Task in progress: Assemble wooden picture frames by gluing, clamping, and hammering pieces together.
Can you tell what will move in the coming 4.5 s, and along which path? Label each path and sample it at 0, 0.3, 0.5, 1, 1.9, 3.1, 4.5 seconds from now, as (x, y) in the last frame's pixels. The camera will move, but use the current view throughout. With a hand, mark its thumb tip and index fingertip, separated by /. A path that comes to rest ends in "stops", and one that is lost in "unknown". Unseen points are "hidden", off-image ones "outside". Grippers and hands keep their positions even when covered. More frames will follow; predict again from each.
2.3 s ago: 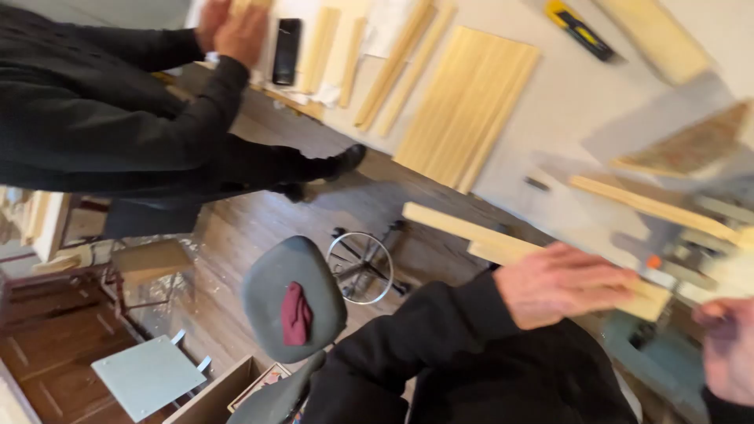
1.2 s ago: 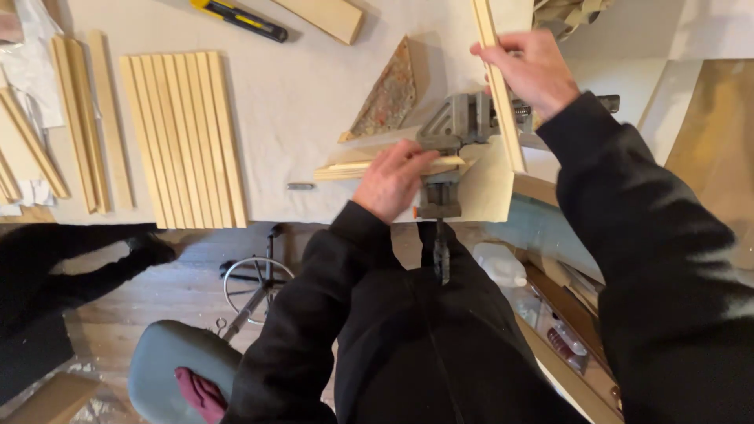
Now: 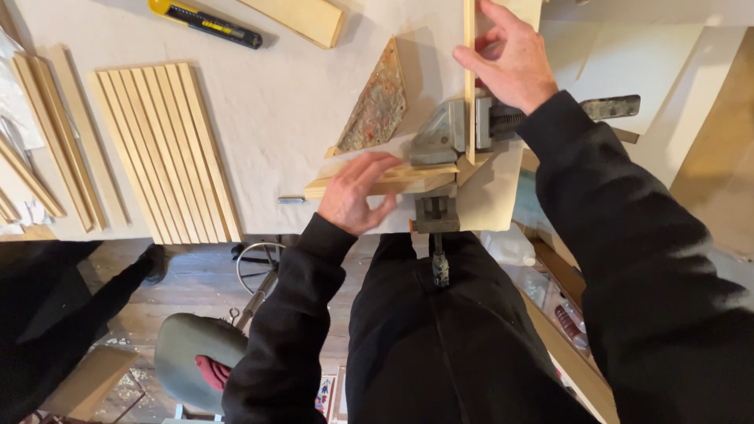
long wooden frame strip: (470, 65) (474, 64) (477, 60) (478, 42) stops
short mitered wooden frame piece: (383, 181) (390, 182) (390, 182) (390, 182) (382, 177) (389, 169) (406, 162)
paint-stained triangular block: (375, 106) (384, 102) (396, 103) (442, 113) (429, 138) (413, 132) (442, 110)
left hand: (385, 187)/(395, 158) (364, 122)/(359, 85) (378, 126)/(378, 85) (419, 134)/(427, 89) (360, 196)/(370, 159) (397, 190)/(422, 167) (416, 182)/(429, 169)
right hand: (463, 55)/(482, 1) (475, 66)/(478, 8) (476, 62)/(480, 7) (469, 52)/(470, 2) (443, 151)/(424, 118) (434, 147)/(411, 113) (439, 267)/(425, 259)

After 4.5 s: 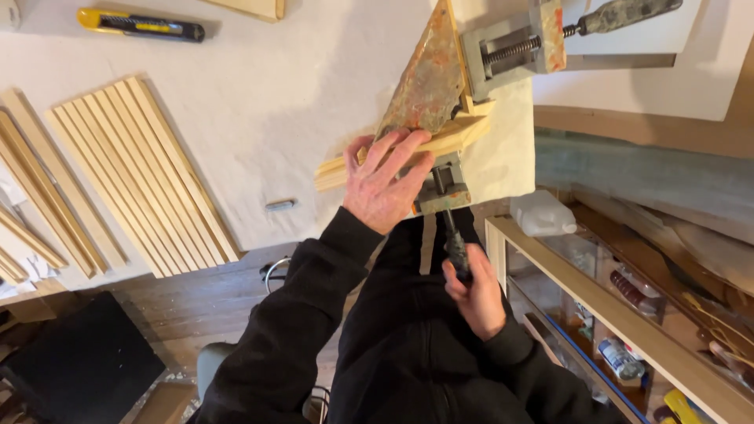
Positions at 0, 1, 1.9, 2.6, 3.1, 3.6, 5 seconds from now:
long wooden frame strip: (452, 18) (452, 18) (417, 17) outside stops
short mitered wooden frame piece: (403, 154) (409, 156) (376, 173) (373, 171) (371, 165) (372, 168) (368, 156)
paint-stained triangular block: (430, 85) (436, 86) (407, 98) (397, 99) (396, 96) (396, 99) (391, 73)
black clamp screw handle: (458, 257) (460, 258) (434, 253) stops
black clamp screw handle: (630, 12) (630, 12) (630, 12) (630, 12) (581, 29) (574, 57) (584, 21)
left hand: (417, 175)/(427, 158) (422, 170)/(431, 157) (437, 181)/(442, 130) (432, 177)/(436, 129) (430, 178)/(434, 130) (427, 178)/(432, 132) (407, 155)/(419, 111)
right hand: (467, 254)/(451, 248) (473, 249)/(443, 251) outside (477, 19)/outside (572, 54)/(560, 35) (570, 63)/(569, 70) (546, 97)/(563, 77)

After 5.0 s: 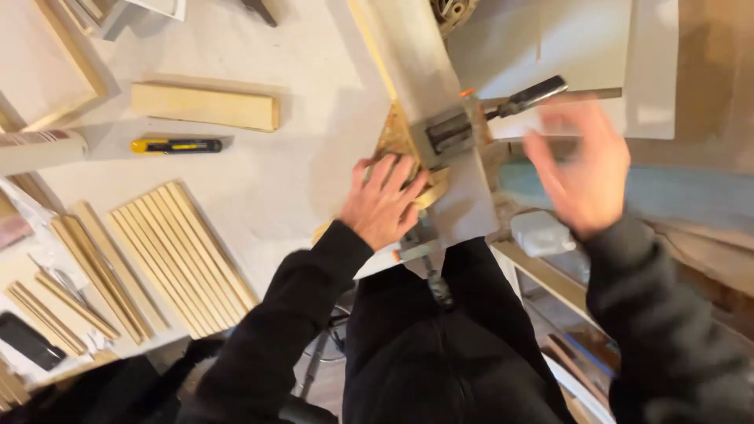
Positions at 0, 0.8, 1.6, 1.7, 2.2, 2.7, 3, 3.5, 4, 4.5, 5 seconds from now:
short mitered wooden frame piece: (383, 212) (412, 183) (362, 198) (364, 198) (359, 195) (358, 194) (358, 195) (358, 195) (368, 193) (392, 194) (368, 197)
paint-stained triangular block: (396, 141) (405, 118) (383, 138) (383, 138) (383, 138) (383, 138) (383, 138) (383, 138) (383, 138) (383, 138) (380, 112)
black clamp screw handle: (439, 290) (425, 276) stops
left hand: (416, 206)/(421, 171) (417, 188)/(426, 156) (331, 184)/(338, 160) (320, 193)/(329, 174) (320, 196)/(331, 181) (325, 193)/(335, 180) (324, 193)/(335, 179) (323, 194)/(335, 179) (324, 197)/(336, 181) (363, 190)/(393, 171) (375, 198)/(408, 170)
right hand: (517, 152)/(528, 135) (419, 272)/(425, 269) (377, 218)/(422, 176) (377, 218)/(422, 176) (376, 214)/(414, 176) (377, 213)/(408, 176) (378, 212)/(409, 176) (376, 212)/(413, 176) (385, 205)/(427, 171) (390, 207)/(431, 170) (407, 215)/(422, 173)

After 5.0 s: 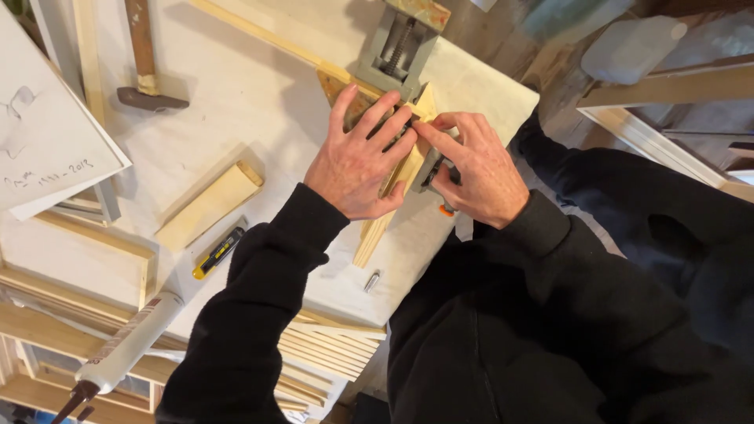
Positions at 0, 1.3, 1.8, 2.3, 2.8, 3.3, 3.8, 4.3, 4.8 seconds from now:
short mitered wooden frame piece: (392, 188) (396, 187) (394, 188) (398, 189) (391, 207) (391, 208) (388, 210) outside outside
paint-stained triangular block: (344, 104) (349, 104) (352, 105) (356, 110) (340, 122) (336, 121) (344, 119) outside outside
black clamp screw handle: (527, 208) (527, 208) (527, 208) (519, 216) (508, 226) (485, 211) (486, 221) (444, 238) outside
left hand: (401, 183)/(407, 131) (410, 181)/(419, 133) (413, 179)/(418, 132) (412, 183)/(414, 135) (405, 191)/(397, 153) (404, 188)/(394, 152) (408, 186)/(400, 139) (422, 239)/(409, 204) outside/(220, 398)
right hand: (445, 171)/(419, 123) (455, 151)/(459, 97) (563, 161)/(552, 180) (523, 217)/(516, 200) (516, 204)/(505, 223) (485, 202)/(511, 204) (480, 217)/(503, 213) (469, 241)/(479, 206) outside/(301, 410)

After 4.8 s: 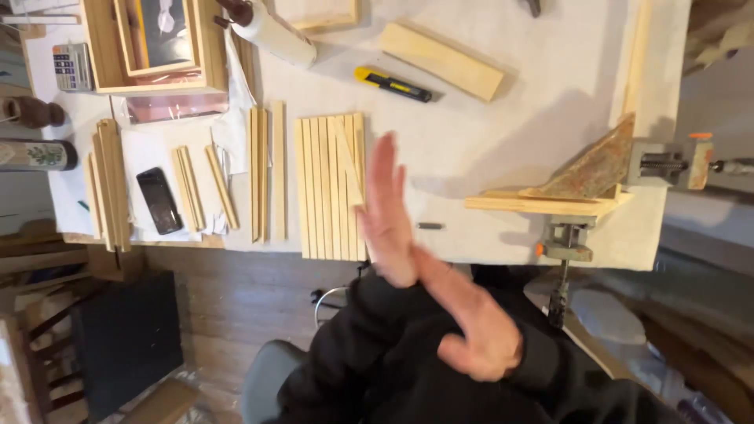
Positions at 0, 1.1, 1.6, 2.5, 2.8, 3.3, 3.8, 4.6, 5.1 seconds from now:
thin flat wooden slat: (351, 177) (351, 177) (351, 177) (351, 177) (351, 177) (297, 134) (267, 118) (148, 46) (148, 46)
left hand: (357, 212)/(383, 149) (41, 168)/(27, 94) outside/(2, 93) outside (118, 210)/(173, 174) (287, 211)/(266, 174) (293, 209)/(270, 174) (294, 217)/(276, 174) (283, 207)/(280, 189)
right hand: (447, 324)/(429, 238) (124, 259)/(101, 222) (36, 167)/(54, 135) (104, 187)/(132, 162) (239, 148)/(250, 142) (330, 181)/(342, 156) (335, 189)/(341, 163) (341, 191)/(342, 165) (382, 171)/(385, 154)

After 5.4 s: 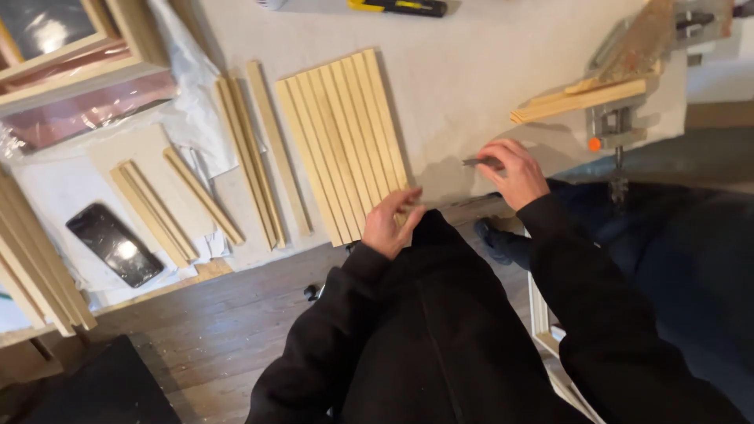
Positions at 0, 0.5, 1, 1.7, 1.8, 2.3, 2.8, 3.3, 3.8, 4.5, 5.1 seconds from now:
small metal staple strip: (476, 161) (471, 203) (476, 233) (450, 245) (449, 244) (455, 242) (451, 236) (455, 240) (455, 238) (446, 247) (489, 247)
left hand: (420, 208)/(416, 189) (461, 207)/(469, 195) (460, 236)/(471, 227) (450, 248)/(457, 238) (450, 248)/(458, 239) (454, 248)/(463, 241) (443, 239)/(454, 234) (444, 236)/(456, 239) (444, 234)/(458, 239) (440, 254)/(451, 245) (482, 256)/(490, 245)
right hand: (480, 170)/(481, 158) (484, 215)/(477, 191) (491, 241)/(492, 220) (469, 249)/(474, 238) (467, 249)/(473, 241) (468, 244)/(480, 239) (492, 241)/(497, 251) (470, 241)/(473, 229) (466, 234)/(472, 229) (471, 253)/(473, 236) (514, 262)/(521, 254)

